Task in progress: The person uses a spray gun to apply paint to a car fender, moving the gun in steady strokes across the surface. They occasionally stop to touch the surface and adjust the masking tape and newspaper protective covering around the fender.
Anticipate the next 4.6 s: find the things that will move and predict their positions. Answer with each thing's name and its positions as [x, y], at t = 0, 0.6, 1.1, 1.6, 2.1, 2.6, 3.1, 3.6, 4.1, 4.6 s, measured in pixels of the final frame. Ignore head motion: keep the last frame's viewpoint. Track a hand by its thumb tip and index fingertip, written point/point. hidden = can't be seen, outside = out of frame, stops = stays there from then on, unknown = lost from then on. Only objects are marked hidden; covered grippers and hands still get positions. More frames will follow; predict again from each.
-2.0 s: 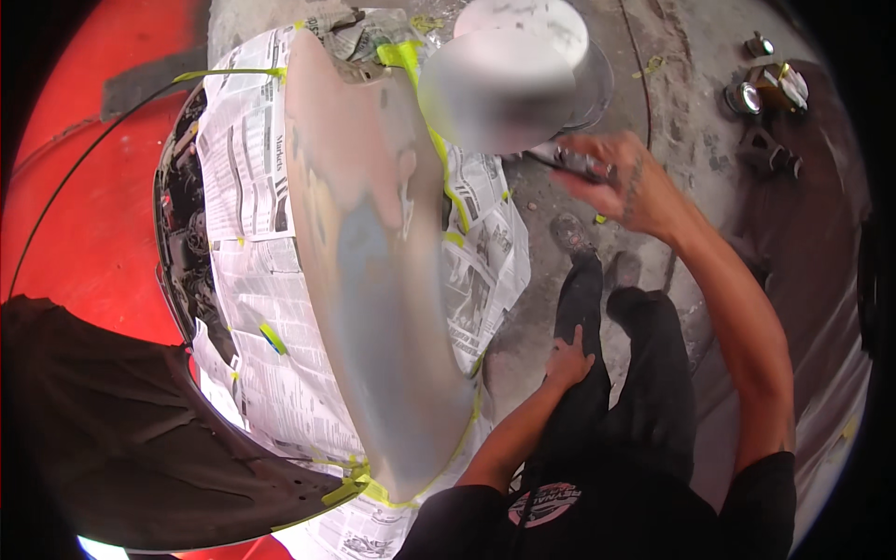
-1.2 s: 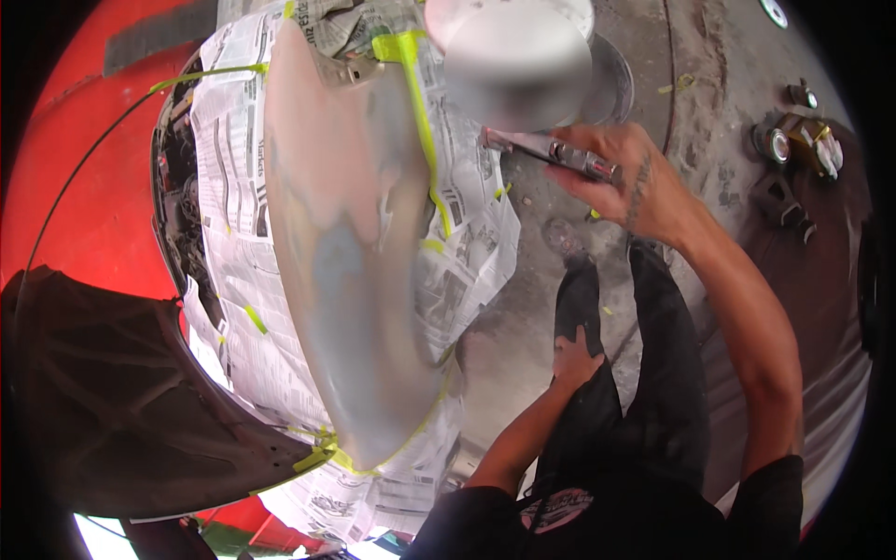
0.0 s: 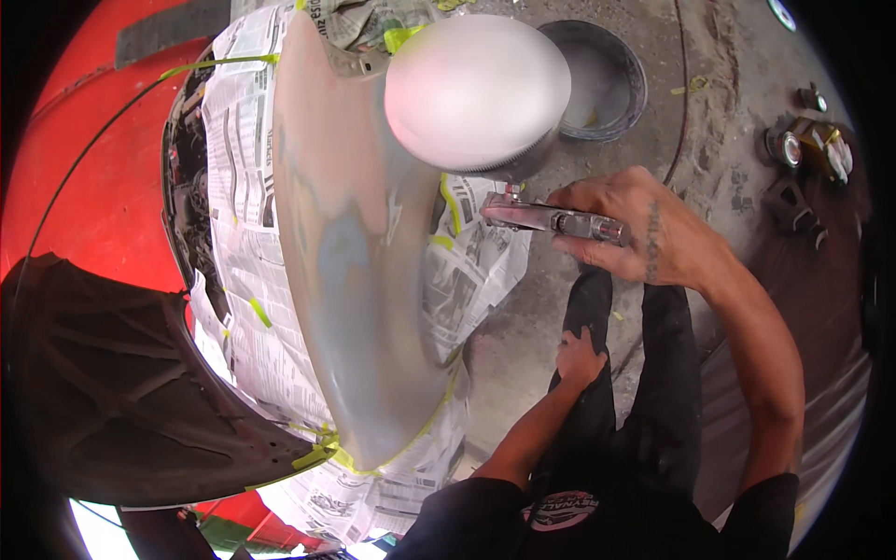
metal spray gun with paint cup: [507, 168] [542, 105] [500, 153] [518, 119] [508, 113] [494, 114] [471, 11] [422, 123] outside [333, 77]
right hand: [570, 238]/[560, 204] [577, 182]/[572, 146] [565, 242]/[551, 207] [567, 211]/[559, 164] [556, 215]/[549, 172] [553, 225]/[544, 170] [511, 129]/[526, 75] [488, 258]/[501, 194] [457, 70]/[503, 7] [422, 205]/[409, 89]

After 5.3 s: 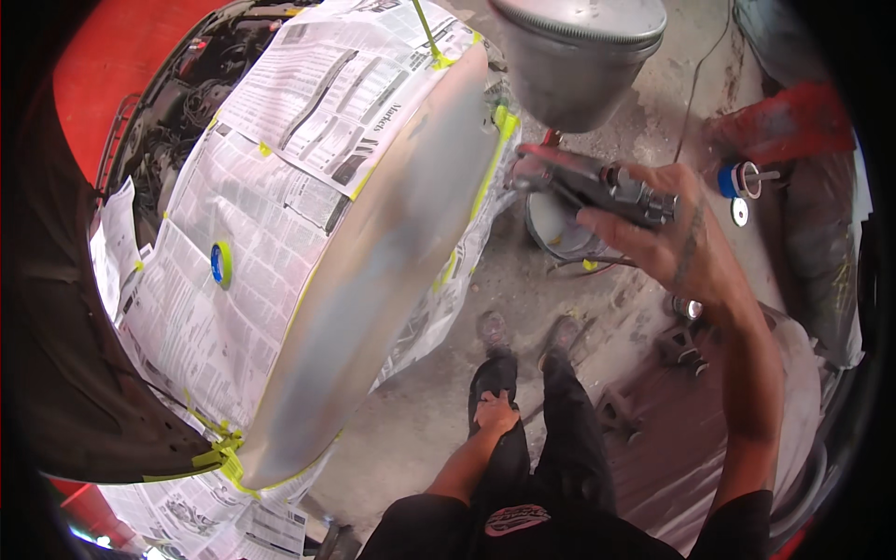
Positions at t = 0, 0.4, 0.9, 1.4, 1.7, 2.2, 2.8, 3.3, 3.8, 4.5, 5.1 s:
metal spray gun with paint cup: [574, 123] [583, 59] [505, 96] [579, 15] [581, 21] [597, 10] [616, 45] [617, 84] [635, 88] [533, 193] [473, 276]
left hand: [517, 412]/[502, 390] [515, 412]/[500, 391] [509, 413]/[496, 392] [508, 408]/[498, 390] [527, 411]/[512, 394] [543, 416]/[526, 401] [541, 418]/[525, 402] [542, 418]/[526, 402] [543, 415]/[529, 397] [510, 413]/[499, 396] [495, 411]/[486, 394]
right hand: [599, 216]/[607, 184] [597, 130]/[621, 119] [555, 169]/[572, 162] [590, 63]/[620, 78] [599, 62]/[628, 83] [604, 46]/[625, 56] [630, 93]/[640, 106] [639, 143]/[643, 144] [645, 151]/[643, 139] [550, 307]/[559, 278] [492, 379]/[501, 334]

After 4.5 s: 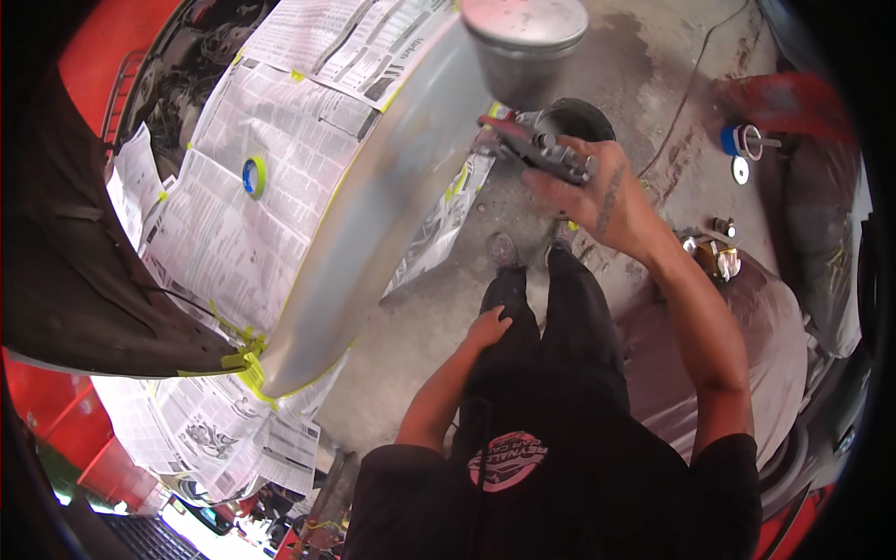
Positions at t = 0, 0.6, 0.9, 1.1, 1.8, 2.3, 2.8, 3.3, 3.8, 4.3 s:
metal spray gun with paint cup: [526, 101] [484, 152] [551, 137] [606, 135] [590, 182] [531, 229] [582, 203] [572, 203] [538, 226] [561, 215]
left hand: [510, 321]/[500, 306] [497, 318]/[488, 303] [489, 318]/[482, 306] [487, 319]/[480, 306] [501, 314]/[500, 301] [485, 320]/[483, 310] [449, 347]/[447, 340] [448, 341]/[448, 336] stops
right hand: [539, 176]/[546, 162] [498, 226]/[504, 199] [541, 208]/[551, 194] [570, 191]/[581, 185] [559, 244]/[569, 226] [525, 293]/[531, 277] [550, 260]/[557, 247] [547, 259]/[554, 247] [527, 285]/[532, 272] [538, 269]/[544, 263]

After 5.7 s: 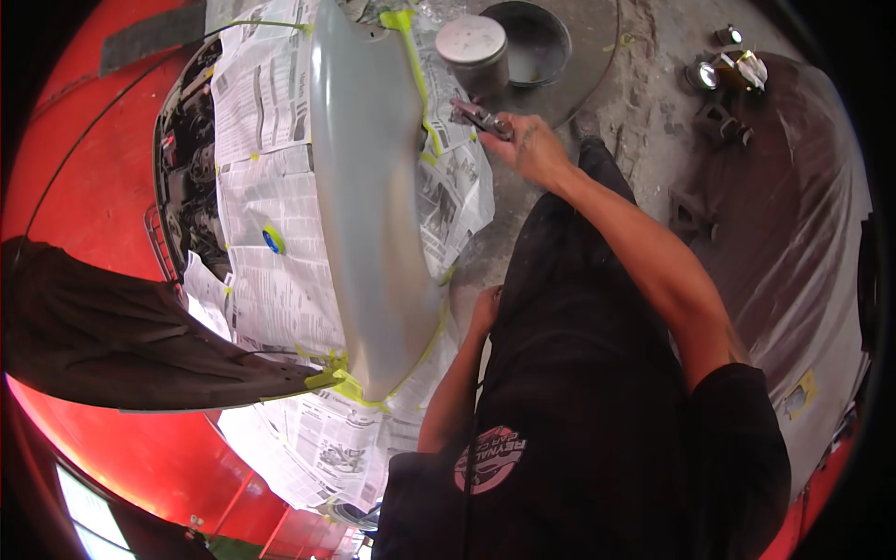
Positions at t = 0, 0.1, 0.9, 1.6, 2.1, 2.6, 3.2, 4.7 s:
metal spray gun with paint cup: [479, 88] [475, 99] [473, 69] [464, 10] outside [452, 6] outside outside
left hand: [504, 291]/[504, 285] [504, 291]/[504, 286] [507, 293]/[508, 289] [518, 290]/[519, 286] [522, 290]/[524, 286] [534, 281]/[535, 276] [527, 225]/[527, 219] outside
right hand: [484, 140]/[494, 130] [486, 153]/[495, 140] [482, 111]/[491, 102] [473, 56]/[484, 50] [467, 37]/[479, 33] [480, 43]/[490, 36] outside outside

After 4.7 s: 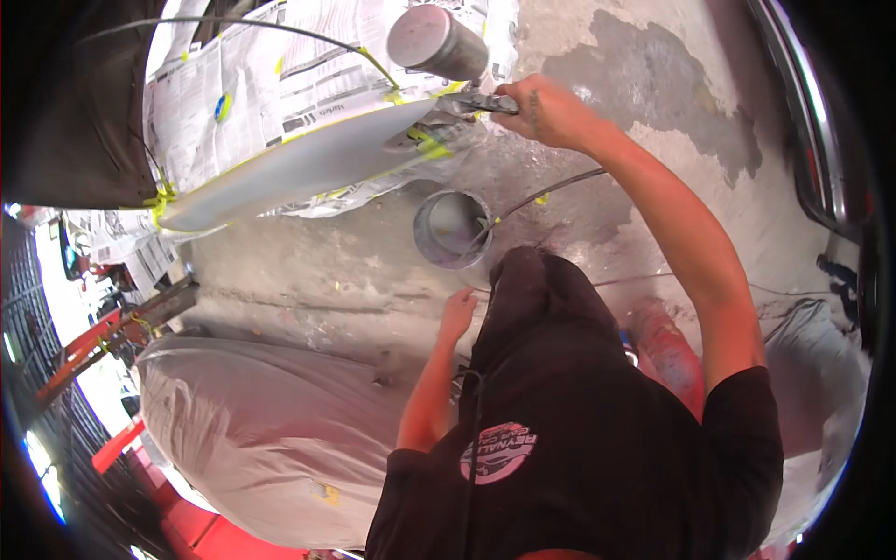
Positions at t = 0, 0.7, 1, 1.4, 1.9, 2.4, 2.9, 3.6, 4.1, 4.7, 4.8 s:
metal spray gun with paint cup: [455, 70] [399, 51] [448, 50] [420, 41] [433, 24] [427, 26] [394, 12] [382, 23] [381, 60] [424, 59] [449, 54]
left hand: [475, 297]/[471, 289] [550, 160]/[537, 144] [549, 165]/[537, 155] [592, 213]/[588, 217] [627, 214]/[619, 214] [615, 204]/[606, 208] [645, 168]/[640, 169] [648, 153]/[639, 154] [615, 178]/[607, 176] [594, 225]/[584, 223] [593, 223]/[584, 219]
right hand: [495, 117]/[495, 97] [462, 69]/[449, 58] [507, 54]/[493, 48] [483, 40]/[466, 36] [490, 27]/[477, 25] [486, 23]/[474, 25] [446, 3]/[444, 16] [441, 15]/[437, 23] [445, 50]/[433, 50] [471, 79]/[464, 66] [495, 80]/[486, 67]

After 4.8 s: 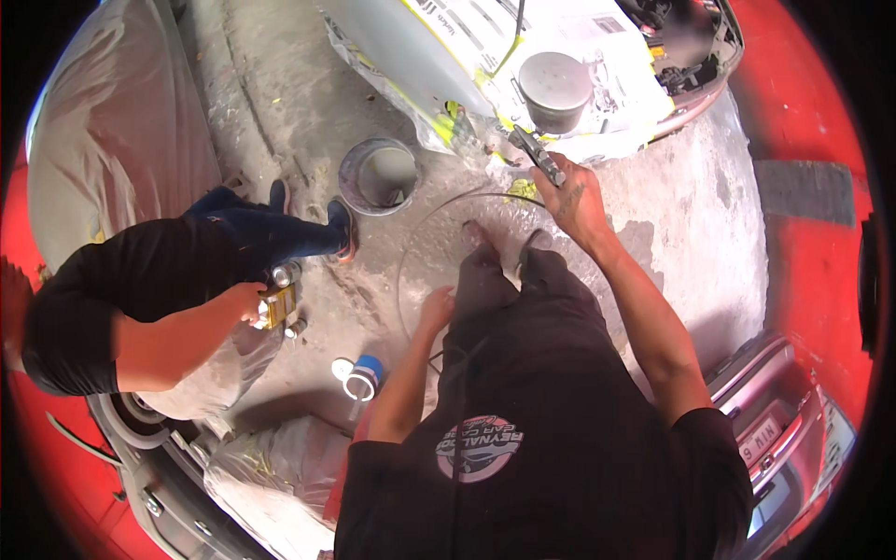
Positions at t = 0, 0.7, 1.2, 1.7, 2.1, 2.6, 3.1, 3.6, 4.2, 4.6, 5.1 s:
metal spray gun with paint cup: [547, 120] [534, 152] [478, 168] [453, 180] [455, 178] [450, 178] [444, 173] [440, 177] [437, 182] [433, 194] [440, 201]
left hand: [454, 298]/[453, 288] [434, 317]/[431, 303] [364, 289]/[365, 267] [333, 301]/[341, 269] [338, 290]/[347, 263] [335, 274]/[341, 259] [336, 276]/[341, 262] [339, 274]/[342, 264] [342, 275]/[344, 265] [386, 227]/[384, 195] [446, 214]/[448, 177]
right hand: [537, 170]/[547, 157] [506, 195]/[519, 180] [440, 198]/[454, 186] [420, 200]/[436, 190] [424, 206]/[437, 195] [422, 208]/[437, 198] [418, 212]/[430, 206] [412, 215]/[429, 199] [407, 223]/[430, 206] [417, 230]/[438, 212] [418, 228]/[432, 212]

